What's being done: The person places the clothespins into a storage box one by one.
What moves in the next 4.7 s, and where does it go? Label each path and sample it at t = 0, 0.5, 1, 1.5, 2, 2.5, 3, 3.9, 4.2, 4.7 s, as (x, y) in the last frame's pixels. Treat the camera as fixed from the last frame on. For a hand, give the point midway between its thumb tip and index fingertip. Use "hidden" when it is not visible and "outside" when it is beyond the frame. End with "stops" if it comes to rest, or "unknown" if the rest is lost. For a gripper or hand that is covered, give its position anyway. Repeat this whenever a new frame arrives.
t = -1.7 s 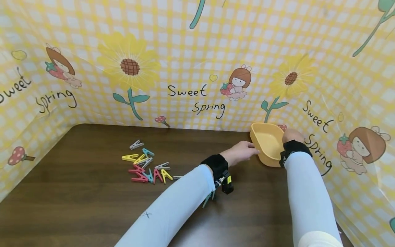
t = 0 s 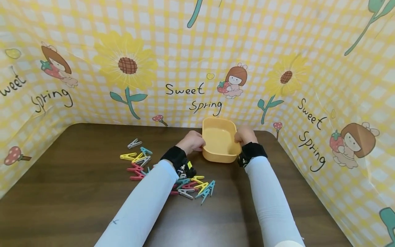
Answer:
yellow plastic storage box: (220, 140) (199, 139) (183, 139) stops
left hand: (199, 144) (178, 140) (161, 139) (157, 139) (157, 140) (159, 140) (154, 128) (135, 139) (133, 141) (130, 144)
right hand: (231, 141) (212, 138) (196, 138) (191, 139) (189, 140) (193, 136) (193, 136) (193, 142) stops

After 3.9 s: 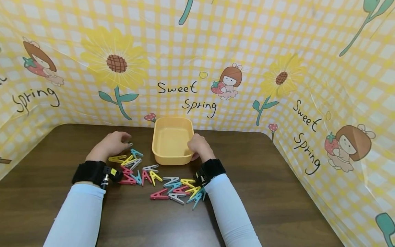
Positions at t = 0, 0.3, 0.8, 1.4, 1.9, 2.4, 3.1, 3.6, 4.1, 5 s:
gray clothespin: (129, 145) (126, 145) (126, 146) (128, 146) (127, 144) (164, 137) (171, 150) (172, 151) (172, 156) (172, 156)
left hand: (125, 140) (123, 142) (120, 146) (124, 147) (125, 141) (164, 135) (169, 150) (169, 152) (168, 136) (114, 137)

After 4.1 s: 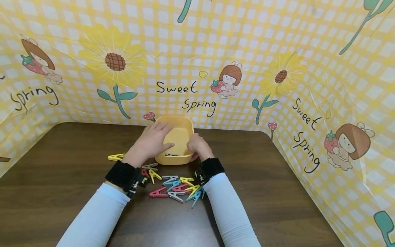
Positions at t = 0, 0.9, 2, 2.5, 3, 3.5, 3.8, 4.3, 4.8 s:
yellow clothespin: (116, 157) (116, 157) (120, 157) (119, 154) (127, 138) (167, 141) (172, 146) (173, 148) (169, 148)
left hand: (167, 135) (113, 135) (117, 159) (118, 156) (128, 138) (163, 142) (167, 147) (168, 149) (164, 143)

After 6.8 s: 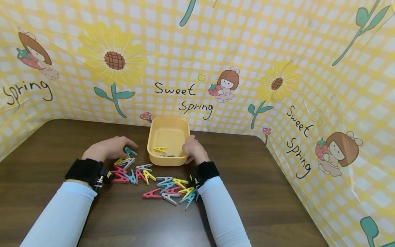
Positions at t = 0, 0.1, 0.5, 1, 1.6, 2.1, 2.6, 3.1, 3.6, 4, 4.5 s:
blue clothespin: (130, 152) (131, 151) (133, 150) (134, 140) (137, 139) (143, 133) (166, 135) (166, 144) (164, 146) (161, 145) (161, 145)
left hand: (127, 152) (127, 153) (131, 154) (132, 142) (133, 139) (140, 132) (161, 136) (160, 141) (158, 142) (164, 137) (156, 121)

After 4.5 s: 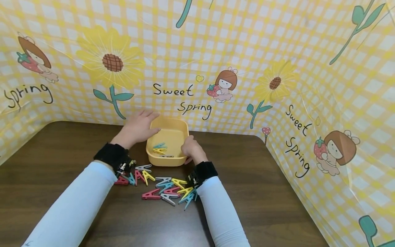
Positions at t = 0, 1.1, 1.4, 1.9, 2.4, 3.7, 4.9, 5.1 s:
yellow clothespin: (122, 161) (122, 161) (122, 161) (122, 161) (125, 157) (126, 156) (159, 129) (162, 135)
left hand: (154, 122) (122, 150) (123, 154) (124, 156) (126, 154) (124, 157) (154, 130) (155, 133)

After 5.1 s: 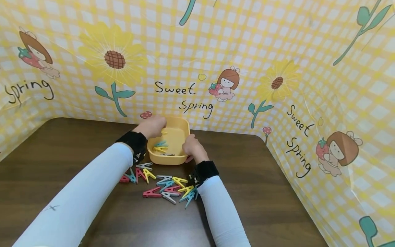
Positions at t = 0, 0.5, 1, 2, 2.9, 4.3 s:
yellow clothespin: (163, 133) (162, 137) (161, 141) stops
left hand: (156, 132) (158, 136) (161, 134) (141, 121) (118, 160) (122, 164)

